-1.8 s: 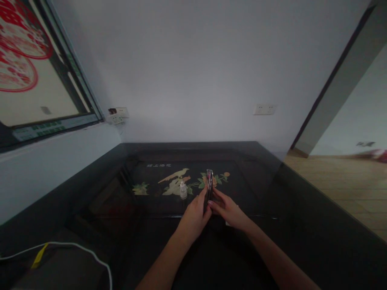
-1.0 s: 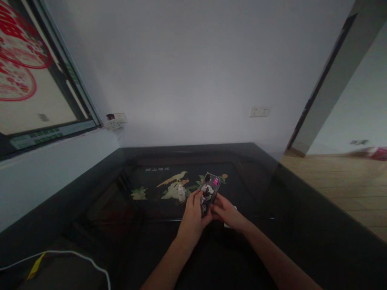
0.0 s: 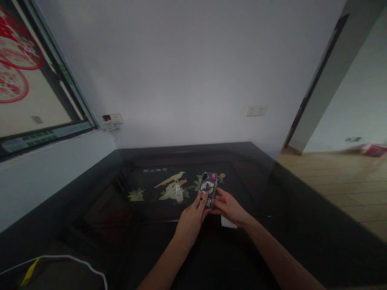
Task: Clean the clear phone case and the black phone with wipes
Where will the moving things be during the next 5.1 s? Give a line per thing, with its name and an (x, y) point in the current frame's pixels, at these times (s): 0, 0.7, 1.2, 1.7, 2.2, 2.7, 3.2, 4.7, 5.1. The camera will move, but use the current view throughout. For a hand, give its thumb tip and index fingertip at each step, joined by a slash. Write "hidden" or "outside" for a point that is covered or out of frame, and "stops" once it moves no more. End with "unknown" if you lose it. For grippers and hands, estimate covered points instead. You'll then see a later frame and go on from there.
clear patterned phone case: (209, 190) (212, 193) (206, 190) (191, 193) (195, 216) (201, 221) (201, 219) (197, 204) (197, 204)
black phone: (209, 191) (212, 194) (211, 203) (219, 197) (220, 194) (220, 193) (221, 194) (210, 204) (213, 204)
left hand: (207, 209)/(209, 194) (204, 212)/(212, 196) (196, 204)/(203, 193) (183, 200)/(184, 203) (197, 225)/(196, 225) (213, 256)/(214, 261) (201, 243)/(204, 242) (221, 239)/(198, 178) (224, 237)/(204, 177)
right hand: (210, 200)/(206, 189) (213, 202)/(210, 192) (214, 209)/(210, 197) (218, 194)/(216, 193) (218, 193)/(217, 193) (219, 191)/(218, 192) (219, 191)/(218, 192) (211, 203)/(206, 205) (213, 202)/(208, 209)

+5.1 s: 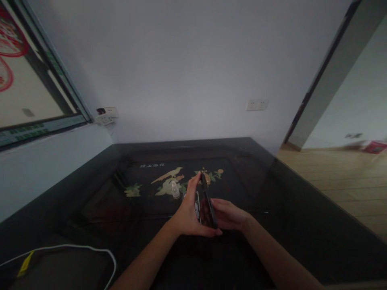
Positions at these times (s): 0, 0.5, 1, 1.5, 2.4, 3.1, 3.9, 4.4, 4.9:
black phone: (208, 201) (214, 210) (216, 211) (217, 212) (217, 211) (215, 213) (203, 216) stops
white square wipe: (225, 217) (225, 217) (235, 215) (236, 212) (236, 213) (236, 214) (225, 214) stops
small clear bottle: (175, 192) (175, 192) (175, 192) (175, 192) (175, 192) (175, 192) (175, 191) (175, 192) (190, 202)
white dropper cap: (174, 184) (174, 184) (174, 184) (174, 184) (174, 184) (174, 184) (172, 182) (174, 185) (199, 193)
left hand: (218, 235)/(199, 174) (221, 242)/(218, 185) (222, 238)/(218, 188) (221, 237)/(218, 190) (223, 238)/(219, 192) (222, 239)/(219, 194) (168, 184)/(168, 181) (179, 194)/(179, 188) (193, 206)/(195, 192)
right hand: (208, 199)/(202, 206) (217, 198)/(220, 194) (232, 213)/(231, 205) (233, 210)/(232, 204) (233, 209)/(230, 204) (233, 209)/(230, 204) (222, 200)/(219, 199) (211, 197)/(211, 198) (208, 195)/(204, 194)

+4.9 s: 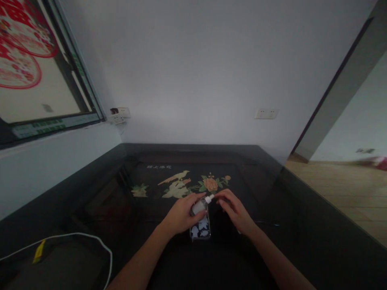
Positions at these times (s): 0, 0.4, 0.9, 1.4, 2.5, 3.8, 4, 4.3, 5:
small clear bottle: (199, 207) (202, 211) (201, 210) (202, 210) (201, 208) (188, 190) (185, 191) (184, 194) (186, 196)
white dropper cap: (210, 198) (215, 207) (214, 207) (214, 207) (214, 205) (227, 190) (227, 191) (227, 191) (236, 183)
left hand: (204, 212)/(205, 197) (208, 218)/(208, 207) (205, 208)/(206, 209) (206, 210)/(208, 209) (204, 208)/(206, 207) (190, 192)/(189, 187) (189, 193)/(187, 187) (187, 196)/(184, 193) (192, 191)/(187, 183)
right hand: (220, 201)/(215, 199) (212, 209)/(210, 207) (212, 211)/(209, 205) (213, 208)/(212, 206) (212, 210)/(211, 205) (227, 189)/(224, 189) (227, 189)/(224, 190) (227, 189)/(224, 191) (238, 184)/(236, 184)

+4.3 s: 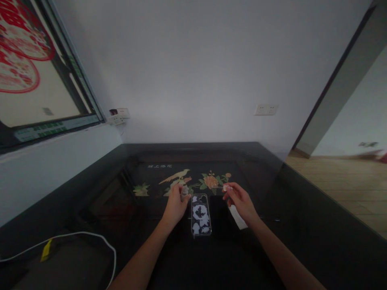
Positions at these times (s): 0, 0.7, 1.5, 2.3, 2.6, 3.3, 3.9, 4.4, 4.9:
white square wipe: (238, 217) (238, 217) (238, 217) (244, 210) stops
small clear bottle: (184, 192) (187, 194) (187, 194) (187, 194) (187, 194) (187, 194) (182, 194) (204, 194) (214, 203)
white dropper cap: (227, 188) (236, 180) (244, 185) (240, 193) (240, 192) (240, 185) (238, 185) (242, 182) (237, 185)
left hand: (188, 194)/(185, 191) (192, 189)/(187, 181) (264, 266)/(252, 233) (260, 259)/(250, 227) (260, 259)/(249, 226) (194, 187)/(187, 178) (187, 198)/(183, 195) (209, 198)/(205, 194) (220, 209)/(216, 203)
right hand: (226, 187)/(224, 188) (238, 181)/(235, 181) (246, 183)/(240, 183) (239, 190)/(237, 194) (240, 188)/(237, 191) (241, 179)/(237, 184) (239, 179)/(234, 186) (245, 177)/(239, 180) (240, 179)/(233, 183)

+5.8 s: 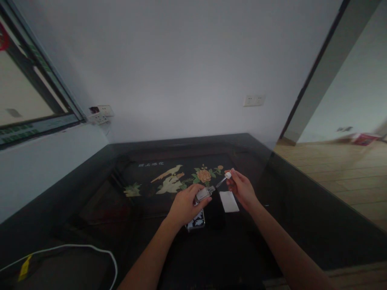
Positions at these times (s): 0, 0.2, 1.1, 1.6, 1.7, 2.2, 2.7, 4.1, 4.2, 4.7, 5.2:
white dropper cap: (228, 175) (226, 176) (213, 187) (213, 190) (214, 189) (214, 188) (218, 195) (214, 193) (216, 192) (214, 192) (213, 190)
right hand: (231, 171)/(225, 173) (229, 172)/(224, 175) (216, 187)/(211, 183) (213, 189)/(210, 188) (213, 190)/(210, 187) (213, 189)/(210, 188) (215, 185)/(220, 202) (213, 187)/(216, 197) (215, 184)/(216, 197) (212, 191)/(214, 194) (211, 192)/(210, 191)

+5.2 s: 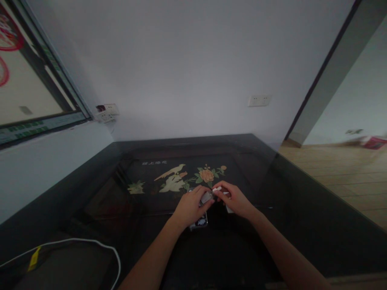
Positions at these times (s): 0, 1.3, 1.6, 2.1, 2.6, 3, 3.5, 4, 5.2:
clear patterned phone case: (200, 219) (200, 219) (200, 219) (200, 219) (196, 208) (196, 207) (207, 208) (207, 198) (204, 195)
white square wipe: (230, 209) (230, 209) (230, 209) (230, 201) (230, 200) (228, 192) (223, 181) (207, 204) (198, 214)
small clear bottle: (207, 197) (177, 182) stops
white dropper cap: (216, 190) (175, 176) stops
left hand: (213, 202)/(212, 195) (180, 183)/(177, 181) (182, 186)/(177, 182) (196, 188)/(191, 195) (190, 207)/(185, 210) (191, 200)/(190, 201) (204, 197)/(204, 186) (202, 190)/(203, 187) (200, 188)/(199, 185)
right hand: (214, 192)/(213, 191) (224, 188)/(224, 182) (225, 191)/(223, 185) (226, 193)/(225, 187) (228, 194)/(228, 189) (227, 183)/(227, 183) (226, 180)/(228, 177) (207, 206)/(207, 201) (206, 217)/(211, 213)

